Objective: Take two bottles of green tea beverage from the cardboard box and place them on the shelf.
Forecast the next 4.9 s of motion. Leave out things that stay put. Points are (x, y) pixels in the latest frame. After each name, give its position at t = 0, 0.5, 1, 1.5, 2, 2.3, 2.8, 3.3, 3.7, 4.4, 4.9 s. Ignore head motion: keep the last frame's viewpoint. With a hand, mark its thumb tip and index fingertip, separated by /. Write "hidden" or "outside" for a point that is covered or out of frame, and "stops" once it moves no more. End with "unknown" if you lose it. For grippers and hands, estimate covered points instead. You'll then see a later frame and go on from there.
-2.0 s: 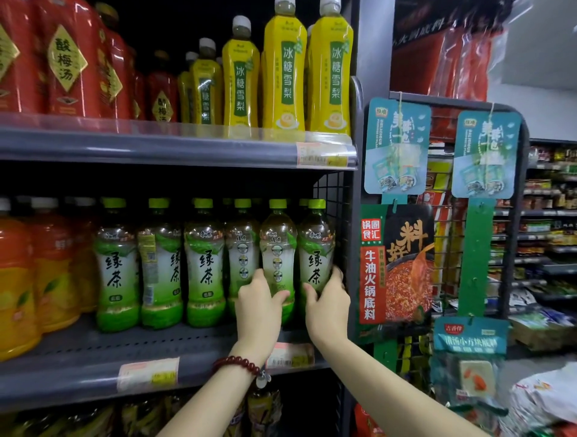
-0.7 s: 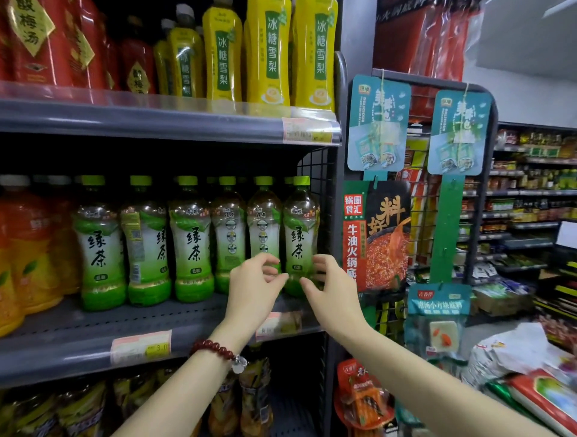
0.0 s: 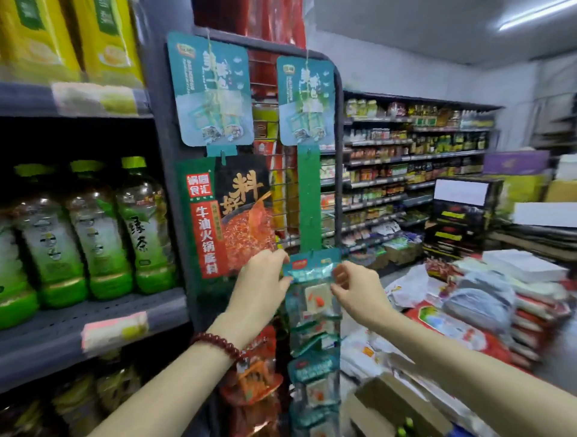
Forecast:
green tea bottle: hidden outside outside outside outside outside outside (398, 436) (397, 425) (400, 316) (403, 251)
green tea bottle: hidden (411, 429) (411, 429) (411, 429) (411, 429) (411, 429) (409, 429) (406, 428) (406, 421) (412, 315) (416, 246)
left hand: (293, 272)/(288, 258) (407, 277)/(399, 271) (415, 268)/(408, 263) (409, 291)/(404, 291) (408, 363)/(401, 363) (402, 410)/(396, 408) (403, 435)/(395, 426) (397, 419)/(392, 419) (398, 412)/(392, 410) (401, 305)/(397, 303) (402, 230)/(391, 233)
right hand: (332, 284)/(333, 278) (459, 288)/(461, 288) (448, 277)/(443, 273) (440, 292)/(441, 293) (427, 359)/(426, 361) (419, 403)/(421, 400) (405, 424)/(404, 418) (398, 419)/(396, 414) (400, 418)/(399, 410) (402, 310)/(401, 307) (396, 232)/(399, 231)

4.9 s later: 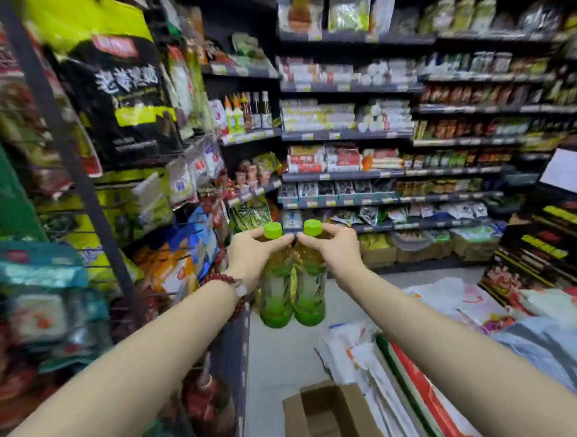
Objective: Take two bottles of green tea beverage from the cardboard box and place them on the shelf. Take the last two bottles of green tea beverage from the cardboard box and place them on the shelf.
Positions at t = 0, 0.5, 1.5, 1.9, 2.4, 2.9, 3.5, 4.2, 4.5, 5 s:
green tea bottle: (275, 277) (131, 297) outside outside outside outside outside outside stops
green tea bottle: (310, 274) (161, 286) outside outside outside outside outside outside outside hidden
left hand: (297, 237)/(288, 237) (109, 232)/(109, 230) outside outside outside outside outside outside outside outside
right hand: (291, 237)/(301, 237) (100, 217)/(137, 220) outside outside outside outside outside outside outside outside

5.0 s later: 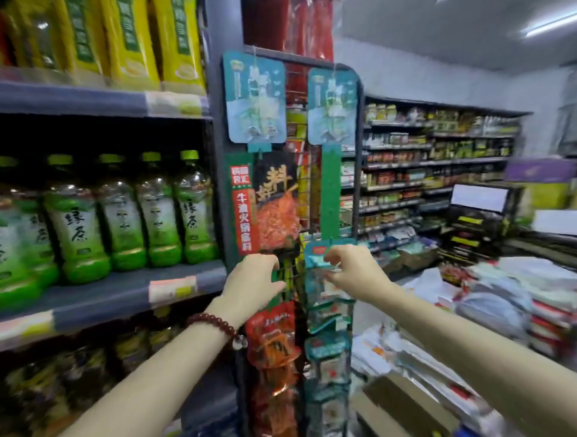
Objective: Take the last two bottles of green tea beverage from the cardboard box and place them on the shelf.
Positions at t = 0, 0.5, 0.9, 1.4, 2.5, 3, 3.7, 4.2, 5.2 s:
green tea bottle: hidden outside outside outside outside outside outside outside (424, 282)
green tea bottle: hidden outside outside outside outside outside outside outside (437, 278)
left hand: (287, 278)/(278, 264) (403, 311)/(393, 307) (418, 311)/(415, 307) (423, 296)/(422, 296) (422, 419)/(415, 414) outside (421, 431)/(411, 424) (420, 427)/(414, 423) (425, 277)/(422, 272)
right hand: (323, 271)/(324, 259) (441, 308)/(440, 305) (438, 309)/(453, 310) (450, 303)/(451, 303) (429, 418)/(431, 416) outside/(427, 431) (423, 427)/(422, 417) (418, 425)/(420, 422) (425, 274)/(428, 270)

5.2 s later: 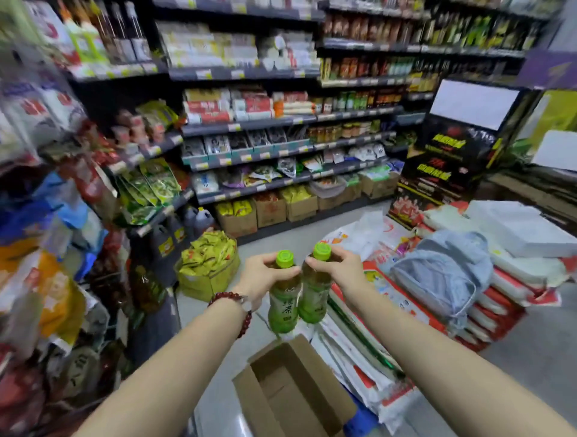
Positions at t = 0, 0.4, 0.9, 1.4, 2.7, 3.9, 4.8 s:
green tea bottle: (284, 293) (114, 164) hidden hidden hidden hidden hidden
green tea bottle: (316, 284) (243, 169) hidden hidden hidden hidden hidden
left hand: (300, 273)/(297, 262) (225, 141)/(213, 127) unknown
right hand: (306, 265)/(311, 257) (227, 137)/(235, 127) unknown

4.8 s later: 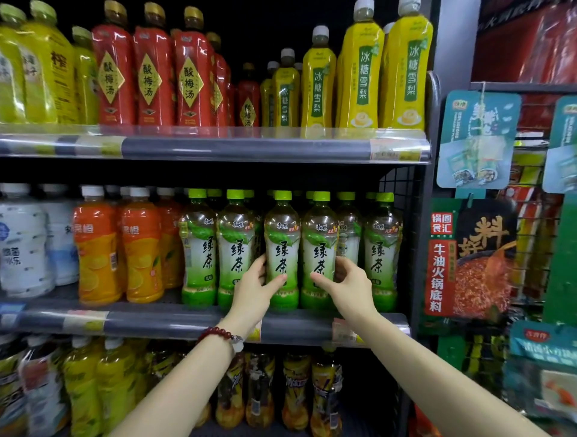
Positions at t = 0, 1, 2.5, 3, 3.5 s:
left hand: (288, 276)/(270, 252) (259, 290)/(260, 268) (207, 275)/(208, 256) (203, 280)/(203, 256) (202, 277)/(197, 263)
right hand: (310, 272)/(332, 255) (313, 289)/(316, 277) (218, 276)/(240, 266) (216, 275)/(244, 261) (221, 281)/(248, 262)

